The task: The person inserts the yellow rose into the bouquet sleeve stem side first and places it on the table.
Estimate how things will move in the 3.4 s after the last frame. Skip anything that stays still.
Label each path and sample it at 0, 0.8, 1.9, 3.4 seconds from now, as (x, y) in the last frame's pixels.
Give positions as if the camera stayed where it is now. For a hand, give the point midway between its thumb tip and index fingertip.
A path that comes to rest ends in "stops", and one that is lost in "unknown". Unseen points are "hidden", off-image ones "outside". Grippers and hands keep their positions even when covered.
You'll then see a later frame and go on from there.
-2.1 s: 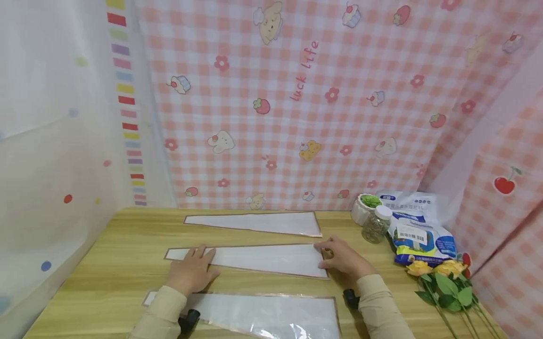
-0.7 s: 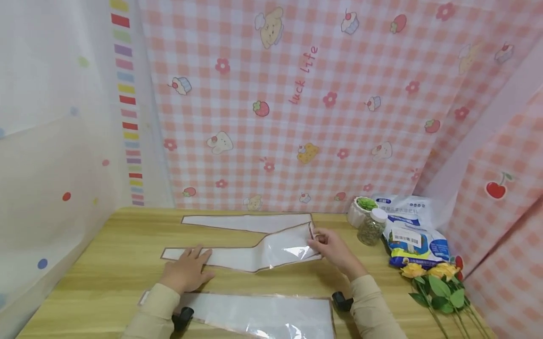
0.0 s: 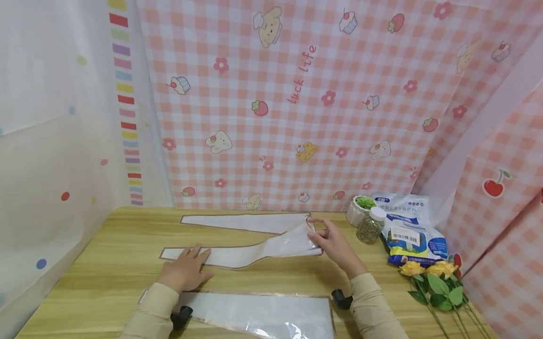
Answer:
clear tapered bouquet sleeve: (253, 253) (250, 255) (242, 252) (226, 254)
right hand: (305, 224) (299, 241) (296, 237) (290, 248)

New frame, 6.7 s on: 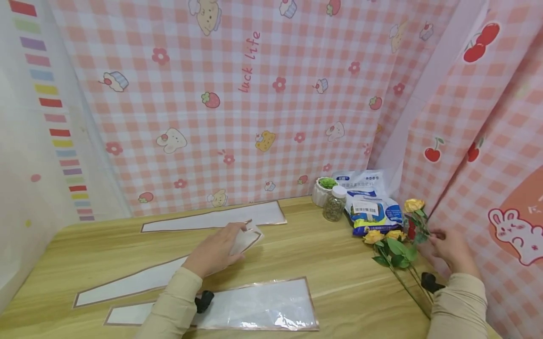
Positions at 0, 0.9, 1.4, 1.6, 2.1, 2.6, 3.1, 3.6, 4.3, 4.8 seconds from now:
yellow rose: hidden (411, 195) (382, 189) (366, 188) (335, 192) (321, 197) (300, 210) (288, 220) (280, 228) (281, 227)

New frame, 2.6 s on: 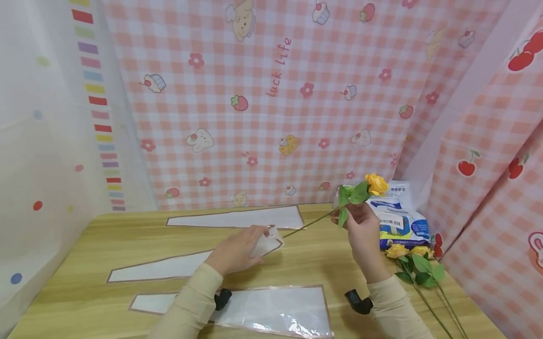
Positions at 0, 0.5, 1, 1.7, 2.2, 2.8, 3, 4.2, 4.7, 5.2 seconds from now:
clear tapered bouquet sleeve: (200, 262) (202, 258) (203, 260) (200, 261) (199, 261) (197, 258) (200, 258) (204, 253) (209, 251) (214, 250)
yellow rose: (346, 204) (323, 217) (310, 226) (301, 233) (302, 231) (298, 232) (295, 233) (273, 235) (268, 239) (267, 243)
left hand: (266, 243) (266, 242) (266, 240) (267, 236) (265, 231) (263, 232) (264, 235) (262, 238) (266, 236) (270, 238)
right hand: (337, 202) (316, 216) (303, 223) (295, 233) (293, 238) (317, 222) (315, 219) (297, 231) (289, 236) (284, 240)

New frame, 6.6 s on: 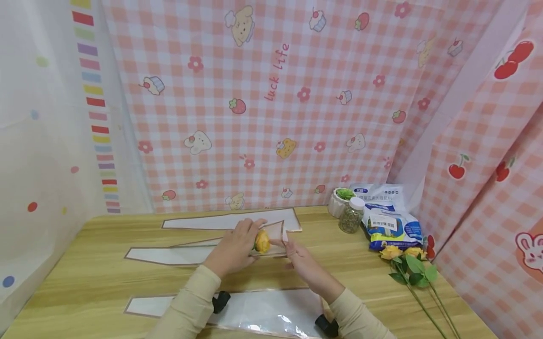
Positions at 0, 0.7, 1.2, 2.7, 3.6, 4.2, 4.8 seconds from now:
clear tapered bouquet sleeve: (208, 251) (206, 257) (233, 253) (233, 258) (230, 258) (220, 259) (249, 223)
clear tapered bouquet sleeve: (236, 219) (236, 219) (236, 219) (240, 222) (259, 234) (230, 216) (228, 215)
yellow rose: (255, 245) (249, 248) (250, 251) (250, 255) (250, 254) (225, 255) (257, 222)
left hand: (263, 236) (257, 240) (234, 248) (229, 258) (232, 202) (199, 186) (203, 188)
right hand: (276, 236) (281, 243) (289, 250) (291, 219) (300, 202) (256, 255) (263, 232)

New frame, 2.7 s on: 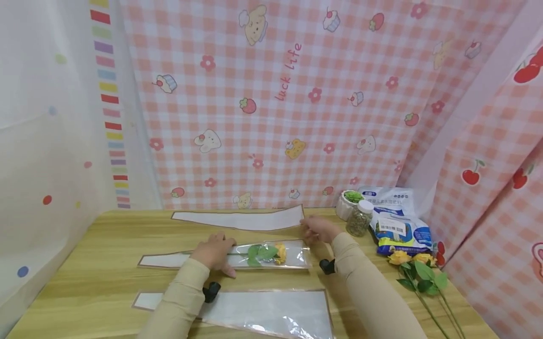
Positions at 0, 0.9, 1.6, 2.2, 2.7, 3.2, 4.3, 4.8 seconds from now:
clear tapered bouquet sleeve: (239, 257) (237, 257) (228, 258) (256, 223) (254, 218) (248, 220) stops
clear tapered bouquet sleeve: (248, 221) (268, 235) (238, 215) (236, 214) (236, 213) (238, 215) (251, 251) (223, 264)
yellow rose: (256, 254) (258, 254) (232, 254) (264, 222) (262, 218) (266, 216) stops
left hand: (236, 256) (240, 201) (208, 184) (212, 186) (213, 186) (209, 181) (248, 226) (268, 237)
right hand: (298, 220) (309, 204) (263, 255) (269, 232) (266, 220) (264, 246) (297, 224) (289, 226)

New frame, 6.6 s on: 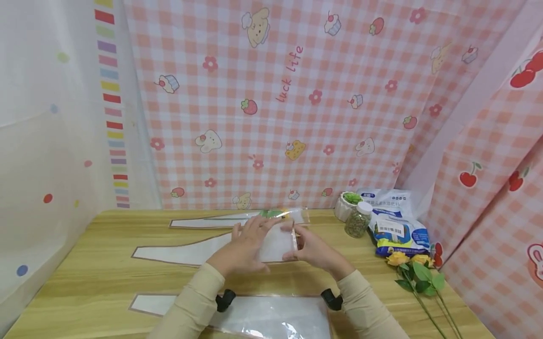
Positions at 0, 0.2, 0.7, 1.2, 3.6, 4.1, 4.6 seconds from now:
clear tapered bouquet sleeve: (216, 250) (216, 253) (208, 271) (200, 274) (191, 279) stops
left hand: (276, 241) (283, 250) (284, 260) (279, 251) stops
right hand: (279, 239) (278, 241) (277, 245) (280, 248) (430, 287) unknown

